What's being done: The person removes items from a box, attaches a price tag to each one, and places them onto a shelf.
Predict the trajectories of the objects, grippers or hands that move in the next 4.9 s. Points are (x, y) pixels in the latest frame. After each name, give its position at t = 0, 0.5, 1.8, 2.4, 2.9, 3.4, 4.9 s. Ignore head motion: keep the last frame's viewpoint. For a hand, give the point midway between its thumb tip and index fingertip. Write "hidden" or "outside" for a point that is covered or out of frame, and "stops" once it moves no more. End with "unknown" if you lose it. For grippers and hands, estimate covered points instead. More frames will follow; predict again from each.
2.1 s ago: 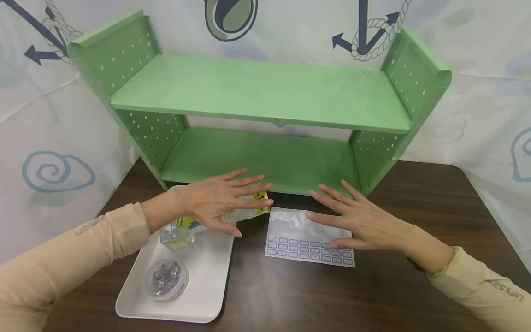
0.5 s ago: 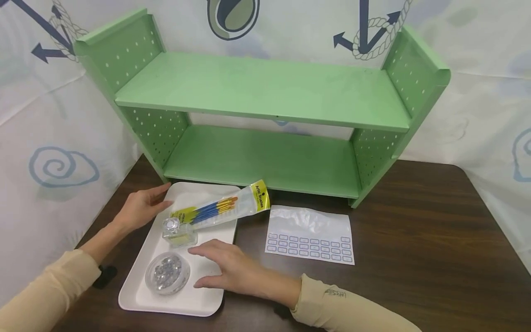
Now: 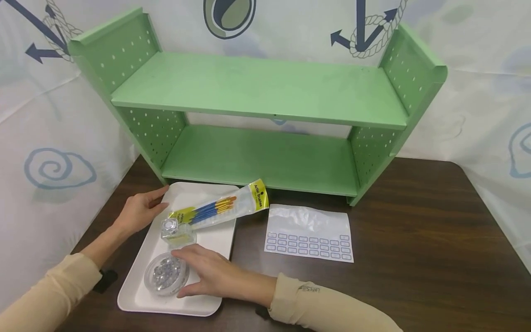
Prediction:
round clear container of silver pins: (166, 276) (165, 276) (177, 265) (227, 246) (283, 252) (300, 262) (304, 269)
right hand: (169, 273) (165, 273) (176, 262) (227, 245) (281, 251) (298, 261) (301, 270)

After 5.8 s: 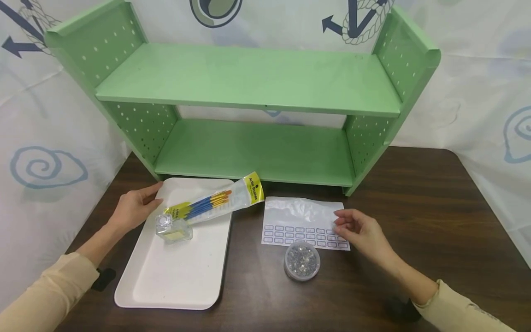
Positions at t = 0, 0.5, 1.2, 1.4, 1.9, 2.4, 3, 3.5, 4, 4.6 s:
left hand: (155, 193) (155, 193) (155, 193) (155, 193) (155, 193) (154, 192) (189, 187) (253, 214) (257, 206) (256, 207)
right hand: (325, 223) (335, 209) (334, 209) (335, 210) (335, 211) (335, 210) (335, 210) (335, 210) (335, 209) (333, 205)

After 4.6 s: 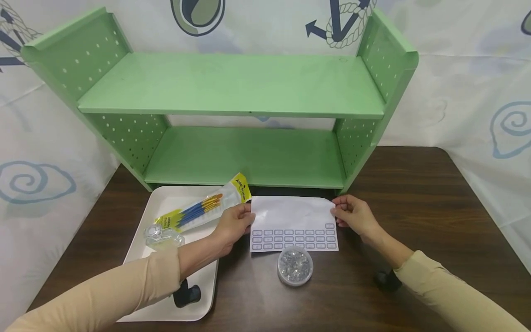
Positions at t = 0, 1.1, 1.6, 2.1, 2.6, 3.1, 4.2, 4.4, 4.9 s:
white sheet of price labels: (294, 223) (287, 215) (284, 213) (281, 211) (280, 210) (279, 209) (278, 213) stops
small blue-bordered price sticker: (330, 226) (330, 226) (330, 226) (330, 226) (330, 226) hidden hidden hidden (316, 223)
left hand: (248, 212) (239, 187) (287, 209) (307, 219) (309, 220) (313, 218) (313, 223) stops
right hand: (325, 207) (320, 207) (319, 205) (317, 205) (316, 206) stops

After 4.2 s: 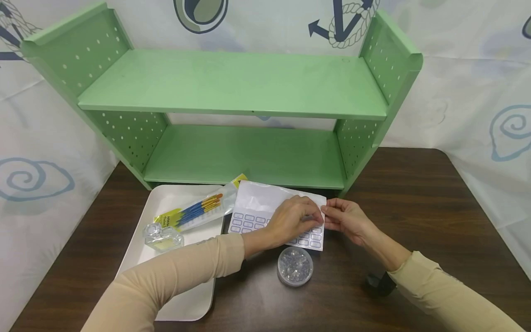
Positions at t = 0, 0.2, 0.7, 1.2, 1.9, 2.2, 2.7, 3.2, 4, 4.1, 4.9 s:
white sheet of price labels: (278, 213) (278, 213) (280, 215) (284, 218) (299, 224) (298, 223) (295, 218) stops
small blue-bordered price sticker: hidden hidden (320, 223) (320, 221) (299, 218) (297, 217) (301, 221) (305, 223) (306, 222) (306, 221) (296, 268)
left hand: (314, 223) (314, 224) (314, 223) (313, 218) (294, 215) (290, 216) (294, 217) (295, 218) (293, 221) (293, 221) (283, 264)
right hand: (314, 207) (315, 208) (315, 209) (318, 209) (325, 211) (329, 209) (312, 216) (304, 219) (304, 217) (303, 218) (297, 268)

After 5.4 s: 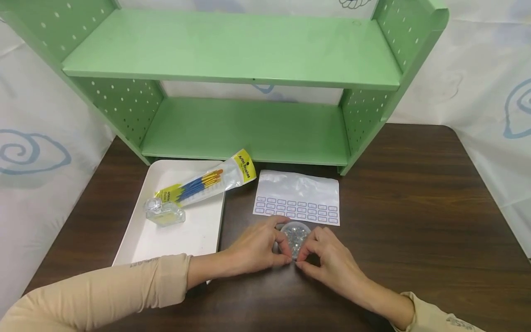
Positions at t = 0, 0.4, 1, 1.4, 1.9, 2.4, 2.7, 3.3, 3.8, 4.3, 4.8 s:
round clear container of silver pins: (295, 240) (295, 239) (296, 228) (296, 225) stops
small blue-bordered price sticker: (295, 261) (293, 262) (295, 248) hidden hidden hidden hidden hidden hidden hidden hidden
left hand: (279, 260) (279, 262) (280, 249) (282, 246) (282, 245) (281, 246) (281, 245) (280, 244) stops
right hand: (292, 264) (292, 264) (295, 249) (297, 245) (297, 240) (296, 224) stops

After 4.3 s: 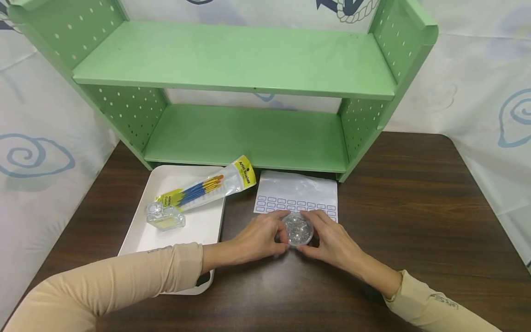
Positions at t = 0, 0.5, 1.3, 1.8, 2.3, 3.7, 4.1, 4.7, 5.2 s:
left hand: (277, 247) (275, 247) (276, 247) (276, 247) (276, 246) (278, 242) (280, 239) (281, 239) (285, 230)
right hand: (293, 230) (293, 229) (293, 229) (294, 229) (294, 229) (293, 230) (294, 230) (311, 206) (380, 128)

